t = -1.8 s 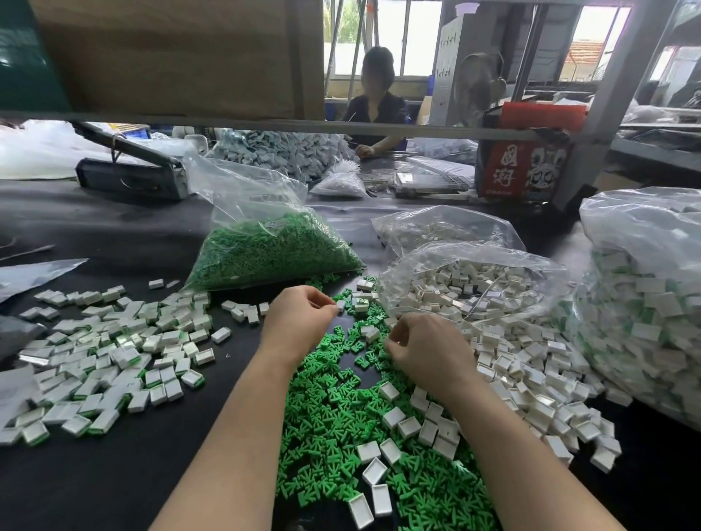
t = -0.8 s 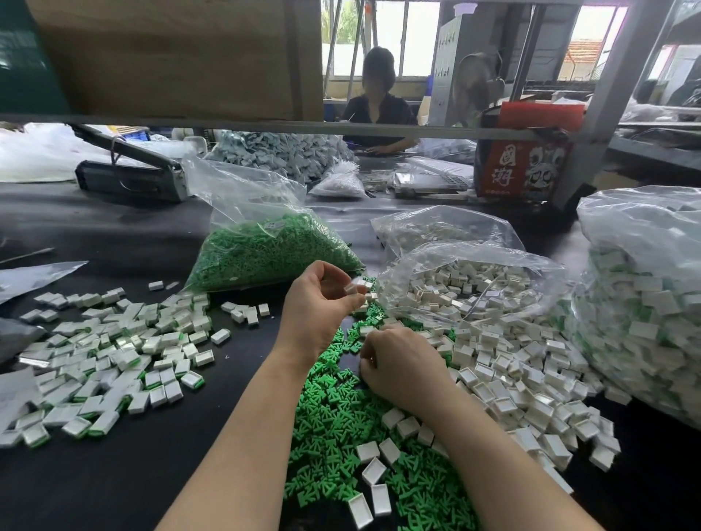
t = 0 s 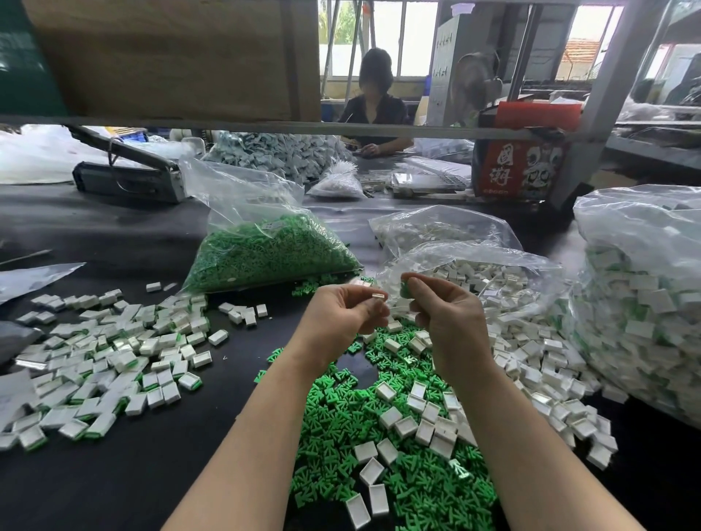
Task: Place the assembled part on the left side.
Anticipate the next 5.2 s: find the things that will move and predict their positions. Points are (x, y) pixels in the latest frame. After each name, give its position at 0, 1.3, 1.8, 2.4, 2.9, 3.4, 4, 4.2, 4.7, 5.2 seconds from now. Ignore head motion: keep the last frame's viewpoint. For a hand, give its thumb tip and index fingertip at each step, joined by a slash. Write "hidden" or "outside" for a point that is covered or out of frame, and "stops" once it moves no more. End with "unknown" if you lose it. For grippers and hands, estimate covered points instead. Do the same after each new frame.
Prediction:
small green plastic piece: (405, 289) (396, 301) hidden hidden hidden hidden hidden hidden (394, 319) (394, 320)
left hand: (380, 302)/(389, 297) (392, 303)/(389, 301) (386, 307)/(394, 332) (387, 306)/(392, 327) (385, 315)/(401, 327) stops
right hand: (409, 283)/(404, 278) (397, 298)/(394, 312) (396, 299)/(391, 318) (393, 305)/(389, 320) (387, 316)/(388, 331) (389, 320)/(389, 337) (389, 318)/(387, 335) (389, 319)/(387, 336) (398, 314)/(394, 331) (393, 325)/(396, 339)

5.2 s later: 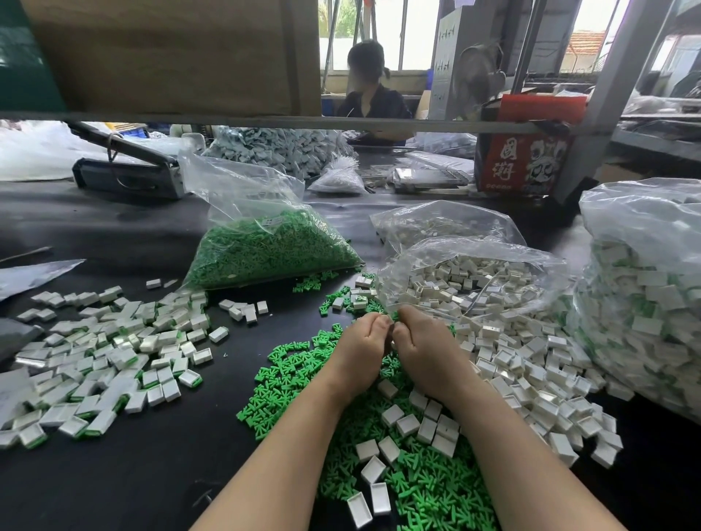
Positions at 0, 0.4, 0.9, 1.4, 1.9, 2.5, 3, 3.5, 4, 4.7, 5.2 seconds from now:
right hand: (394, 322)/(397, 336) (400, 307)/(401, 334) (402, 305)/(403, 333) (403, 300)/(401, 327) (399, 303)/(396, 329) (396, 316)/(393, 340) (393, 319)/(395, 346) (389, 313)/(384, 342) (390, 313)/(386, 342) (386, 313)/(386, 342) (402, 305)/(397, 321)

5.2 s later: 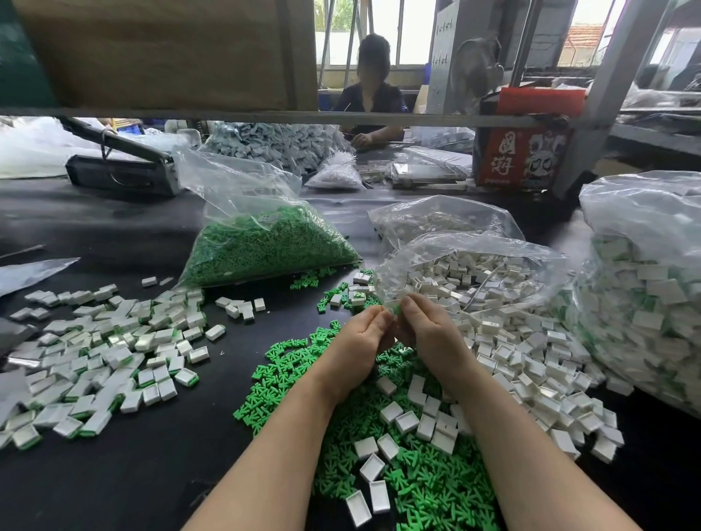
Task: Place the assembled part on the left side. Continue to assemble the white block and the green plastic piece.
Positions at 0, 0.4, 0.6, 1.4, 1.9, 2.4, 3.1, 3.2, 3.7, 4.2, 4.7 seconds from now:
small white plastic block: hidden hidden hidden (398, 296) hidden hidden hidden hidden hidden (396, 311) (401, 298)
small green plastic piece: (396, 310) (395, 310) (393, 312) (405, 294) (402, 290) hidden hidden hidden hidden (396, 303) (397, 291)
left hand: (390, 313)/(406, 319) (390, 314)/(406, 323) (388, 312)/(406, 320) (401, 301)/(409, 294) (402, 295)/(412, 287) (391, 302)/(408, 304) (393, 305)/(414, 302) (393, 305)/(414, 304) (394, 308)/(414, 304) (398, 307)/(410, 312) (395, 298)/(403, 299)
right hand: (401, 301)/(396, 317) (398, 300)/(397, 324) (393, 302)/(392, 326) (415, 282)/(403, 308) (408, 274)/(372, 296) (397, 288)/(371, 314) (393, 296)/(375, 321) (392, 296)/(374, 318) (390, 297)/(379, 329) (402, 286)/(385, 331) (410, 285)/(406, 327)

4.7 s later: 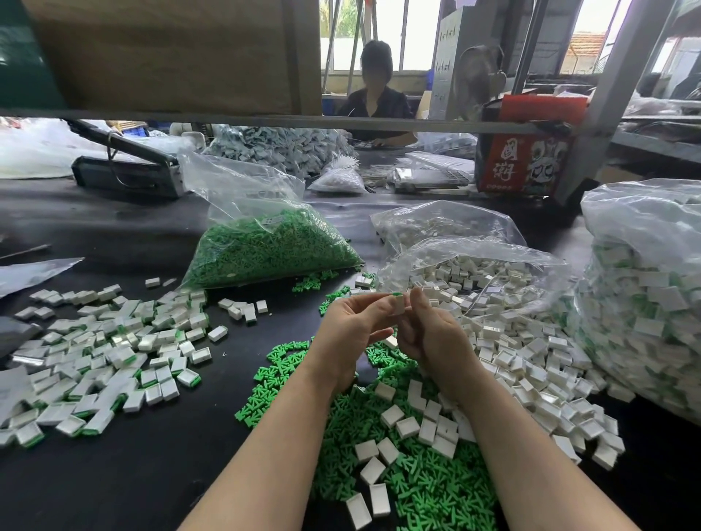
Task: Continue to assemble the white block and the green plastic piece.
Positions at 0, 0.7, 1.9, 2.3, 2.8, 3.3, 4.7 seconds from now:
small white plastic block: (403, 301) hidden (212, 336) stops
small white plastic block: hidden hidden (364, 292) (363, 277) (367, 284) (371, 292) (388, 297)
small green plastic piece: hidden hidden hidden hidden (395, 305) (400, 291) (394, 295)
left hand: (397, 301)/(405, 302) (213, 324)/(199, 326) (362, 294)/(371, 289) (357, 295)/(361, 275) (363, 282)/(368, 279) (364, 294)/(359, 280) (392, 303)/(385, 297)
right hand: (412, 288)/(407, 331) (390, 310)/(393, 328) (360, 357)/(371, 343) (370, 341)/(376, 341) (400, 298)/(394, 305) (400, 304)/(407, 289) (400, 301)/(399, 291)

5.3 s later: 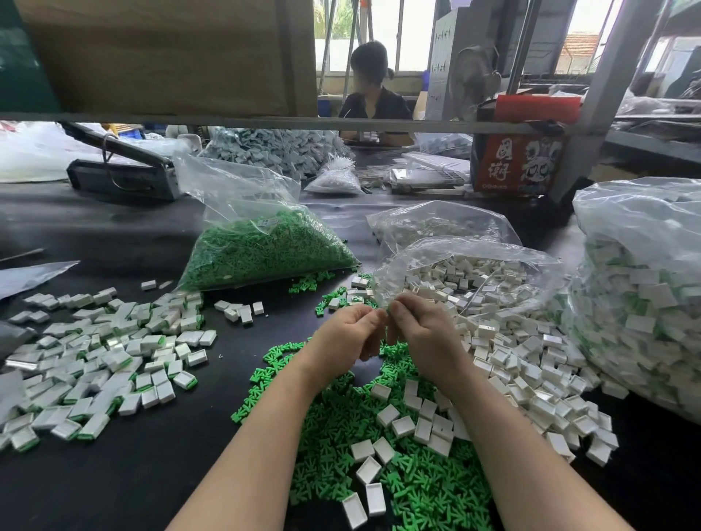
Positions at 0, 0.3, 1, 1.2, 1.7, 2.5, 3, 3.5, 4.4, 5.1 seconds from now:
left hand: (381, 312)/(383, 334) (384, 313)/(395, 329) (392, 319)/(410, 326) (388, 320)/(408, 326) (389, 303)/(398, 308) (386, 304)/(392, 304) (388, 307)/(388, 312) (389, 307)/(388, 313) (389, 312)/(383, 318) (398, 306)/(398, 307)
right hand: (390, 304)/(390, 324) (389, 309)/(389, 331) (385, 312)/(377, 340) (385, 313)/(379, 341) (411, 287)/(396, 329) (392, 293)/(371, 315) (389, 298)/(367, 310) (387, 298)/(372, 325) (384, 302)/(371, 327) (400, 292)/(374, 322)

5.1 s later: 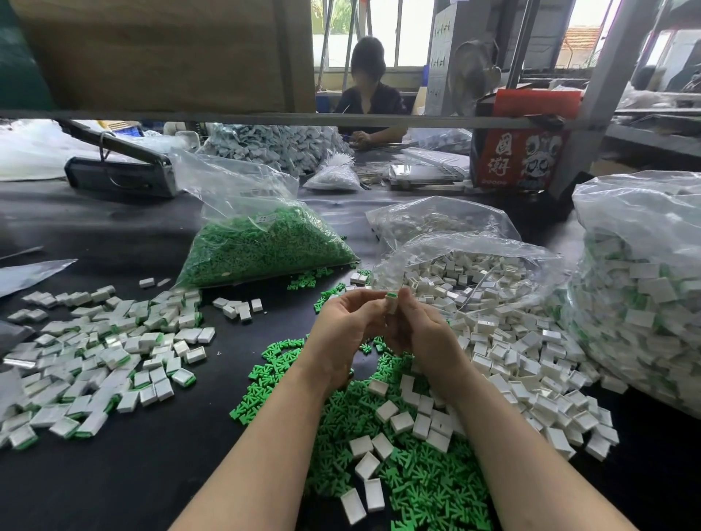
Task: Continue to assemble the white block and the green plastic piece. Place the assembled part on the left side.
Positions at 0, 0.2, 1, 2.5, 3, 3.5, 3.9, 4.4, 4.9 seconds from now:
small white plastic block: (391, 303) (392, 303) hidden (212, 332) stops
small white plastic block: hidden hidden hidden (360, 313) (367, 289) (364, 286) (375, 293) (376, 297) (378, 300)
left hand: (397, 302)/(396, 303) (396, 304)/(399, 300) (238, 319)/(238, 317) (365, 316)/(368, 311) (363, 290)/(369, 287) (363, 289)/(368, 291) (377, 299)/(380, 296) (378, 300)/(379, 298) (376, 304)/(378, 304)
right hand: (399, 288)/(372, 318) (402, 287)/(382, 317) (404, 290)/(402, 320) (379, 320)/(387, 323) (384, 305)/(383, 298) (389, 302)/(388, 291) (389, 299)/(391, 289) (386, 300)/(387, 292) (385, 304)/(385, 294)

